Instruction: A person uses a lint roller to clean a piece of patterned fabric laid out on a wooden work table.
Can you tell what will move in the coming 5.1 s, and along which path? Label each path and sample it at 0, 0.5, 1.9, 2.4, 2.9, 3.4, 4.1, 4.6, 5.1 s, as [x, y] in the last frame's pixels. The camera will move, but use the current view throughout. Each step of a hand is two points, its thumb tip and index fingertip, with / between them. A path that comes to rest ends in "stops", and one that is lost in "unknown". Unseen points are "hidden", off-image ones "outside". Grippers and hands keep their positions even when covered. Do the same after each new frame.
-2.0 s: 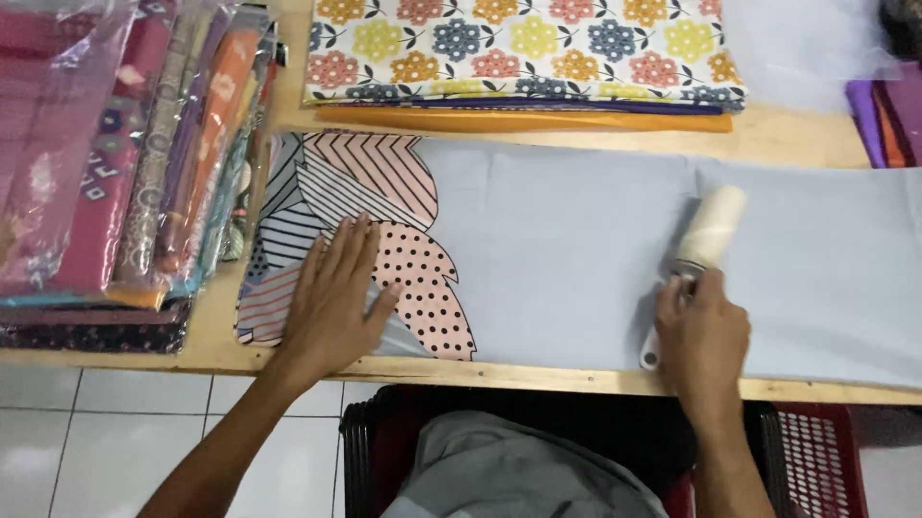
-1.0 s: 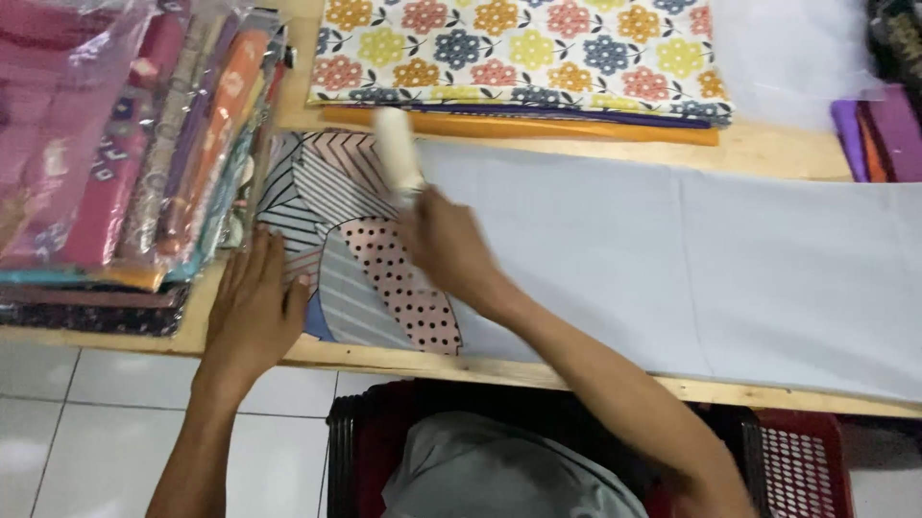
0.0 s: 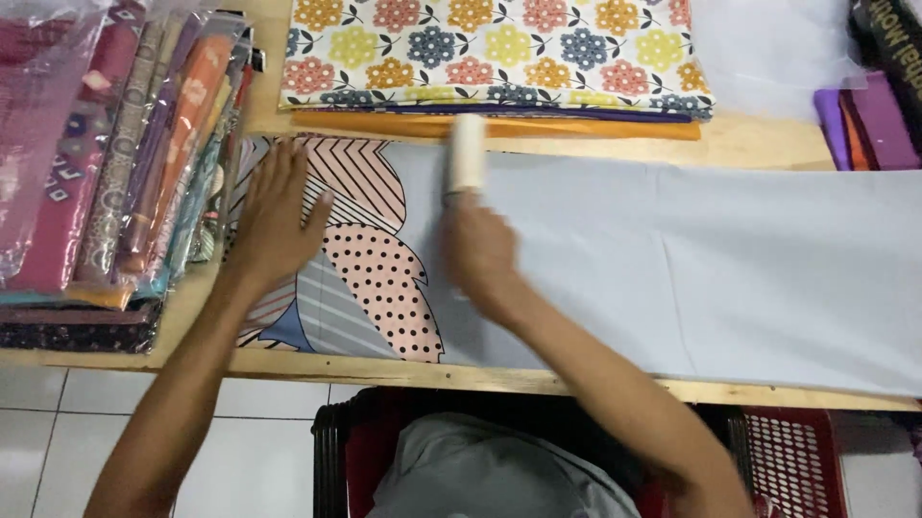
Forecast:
white lint roller: [465, 176] [272, 190] [251, 311] [550, 300] [821, 301] [800, 345] [580, 270] [732, 220] [682, 207]
left hand: [331, 193]/[304, 149] [292, 288]/[283, 234] [187, 334]/[183, 295] [458, 302]/[462, 239] [465, 289]/[458, 229] [597, 360]/[634, 293] [529, 208]/[542, 156] [530, 209]/[528, 154] [515, 184]/[514, 150]
right hand: [460, 228]/[469, 208] [272, 231]/[286, 224] [264, 352]/[271, 343] [567, 367]/[561, 339] [800, 338]/[812, 364] [785, 386]/[796, 401] [608, 325]/[600, 300] [718, 255]/[726, 270] [679, 251]/[682, 250]

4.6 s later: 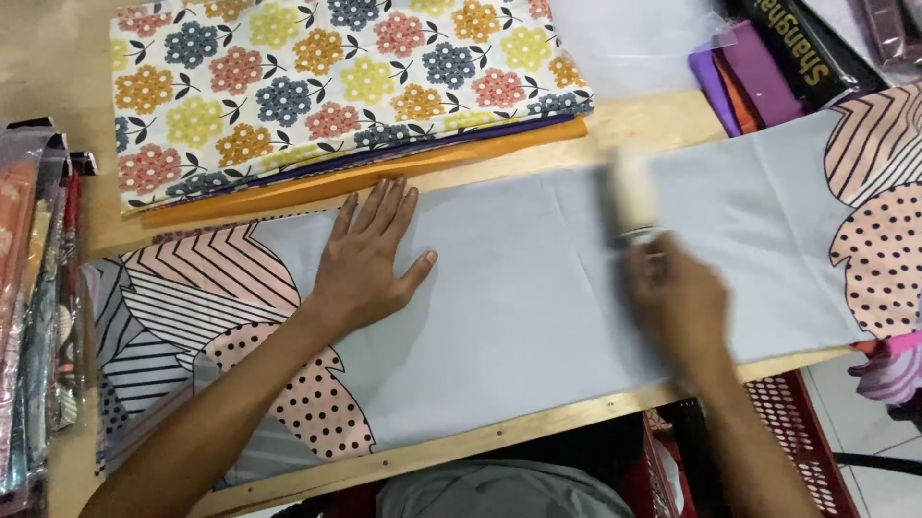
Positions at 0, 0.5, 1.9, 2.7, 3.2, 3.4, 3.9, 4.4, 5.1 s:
white lint roller: [637, 213] [586, 210] [524, 221] [492, 245] [741, 181] [644, 217] [638, 233] [606, 310] [667, 336]
left hand: [432, 256]/[418, 195] [413, 228]/[403, 192] [423, 234]/[413, 217] [415, 265]/[406, 213] [286, 266]/[266, 213] [209, 272]/[167, 227] [534, 325]/[544, 251] [511, 321]/[511, 250] [531, 397]/[542, 296]
right hand: [630, 252]/[644, 262] [593, 257]/[597, 252] [537, 268]/[549, 271] [503, 292]/[512, 286] [734, 213]/[752, 226] [643, 264]/[661, 266] [647, 275]/[655, 280] [624, 373]/[635, 359] [674, 384]/[690, 391]

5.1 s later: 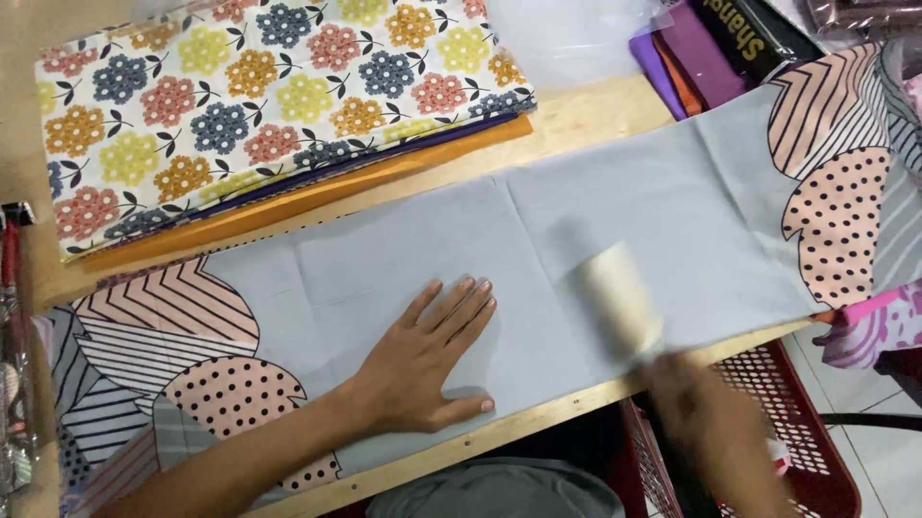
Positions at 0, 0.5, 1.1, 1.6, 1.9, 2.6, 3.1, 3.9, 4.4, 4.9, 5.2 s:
white lint roller: [634, 324] [781, 282] [744, 281] [531, 340] [714, 226] [698, 196] [570, 214] [410, 230] [84, 364] [551, 325] [364, 339]
left hand: [494, 405]/[496, 302] [495, 433]/[498, 307] [495, 430]/[497, 307] [432, 301]/[428, 242] [441, 308]/[427, 243] [443, 299]/[420, 241] [437, 297]/[415, 242] [184, 402]/[129, 362] [160, 490]/[94, 439] [150, 491]/[92, 441] outside
right hand: [643, 372]/[662, 376] [776, 322]/[798, 330] [740, 324]/[756, 335] [553, 389]/[562, 373] [712, 260]/[733, 273] [696, 231]/[711, 237] [583, 255]/[593, 254] [420, 277]/[432, 264] [113, 411]/[122, 397] [550, 371]/[568, 382] [374, 402]/[375, 383]

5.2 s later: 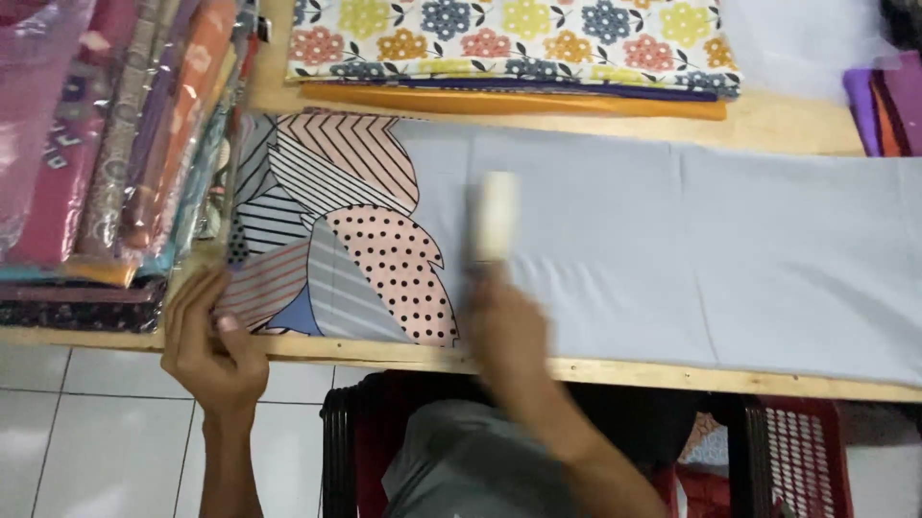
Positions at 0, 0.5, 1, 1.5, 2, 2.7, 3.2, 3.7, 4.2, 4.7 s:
white lint roller: [494, 242] [376, 284] [534, 300] [316, 335] [750, 243] [276, 217] [708, 321] [259, 326] [664, 313] [499, 249]
left hand: [221, 312]/[224, 276] [259, 346]/[262, 308] [249, 346]/[253, 308] [210, 369]/[197, 335] [332, 342]/[322, 285] [245, 345]/[227, 312] [223, 315]/[215, 317] [210, 354]/[198, 323] [349, 302]/[344, 243] [246, 343]/[225, 296]
right hand: [483, 300]/[485, 286] [404, 368]/[397, 329] [520, 361]/[527, 342] [342, 402]/[349, 393] [730, 272]/[736, 290] [294, 276]/[295, 238] [682, 363]/[704, 376] [277, 387]/[278, 366] [643, 361]/[658, 389] [491, 306]/[496, 305]

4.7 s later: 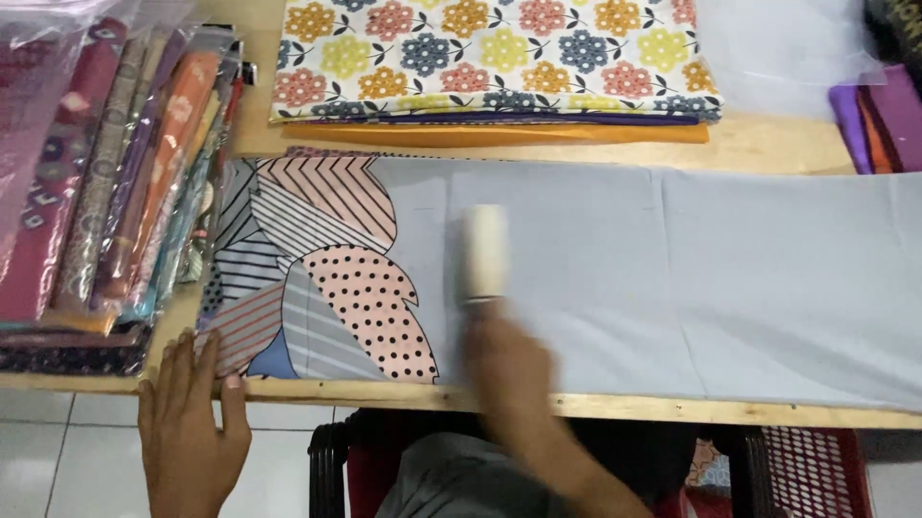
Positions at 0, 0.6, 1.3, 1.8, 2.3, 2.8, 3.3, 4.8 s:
white lint roller: [486, 276] [368, 334] [421, 295] [334, 348] [742, 263] [265, 262] [661, 296] [745, 331]
left hand: [232, 381]/[213, 334] [290, 335]/[292, 309] [224, 380]/[202, 337] [238, 348]/[241, 290] [297, 328]/[268, 277] [225, 360]/[212, 328] [366, 331]/[363, 276] [291, 321]/[270, 272]
right hand: [478, 334]/[484, 332] [386, 396]/[401, 395] [442, 374]/[425, 344] [368, 422]/[374, 402] [720, 299]/[729, 310] [273, 320]/[275, 302] [651, 348]/[660, 372] [719, 372]/[739, 393]

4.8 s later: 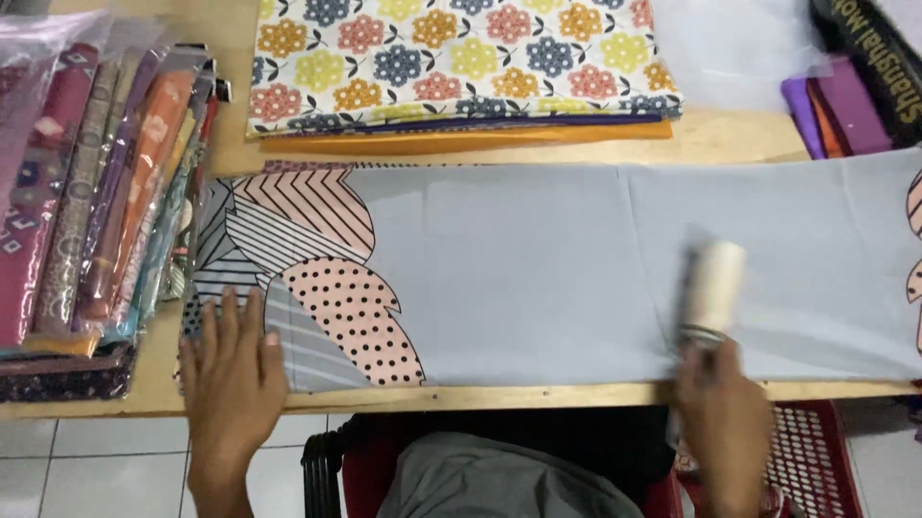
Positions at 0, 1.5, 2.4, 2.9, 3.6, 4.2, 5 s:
white lint roller: [710, 312] [539, 289] [685, 351] [299, 374] [726, 294] [274, 320] [648, 295]
left hand: [272, 330]/[249, 283] [256, 355]/[234, 309] [332, 311]/[311, 257] [177, 376]/[167, 347] [306, 318]/[276, 270] [123, 403]/[122, 378] [252, 327]/[230, 285]
right hand: [689, 352]/[709, 371] [530, 344]/[532, 369] [666, 401]/[682, 421] [321, 441]/[325, 416] [703, 337]/[722, 357] [298, 385]/[293, 364] [629, 342]/[639, 353]

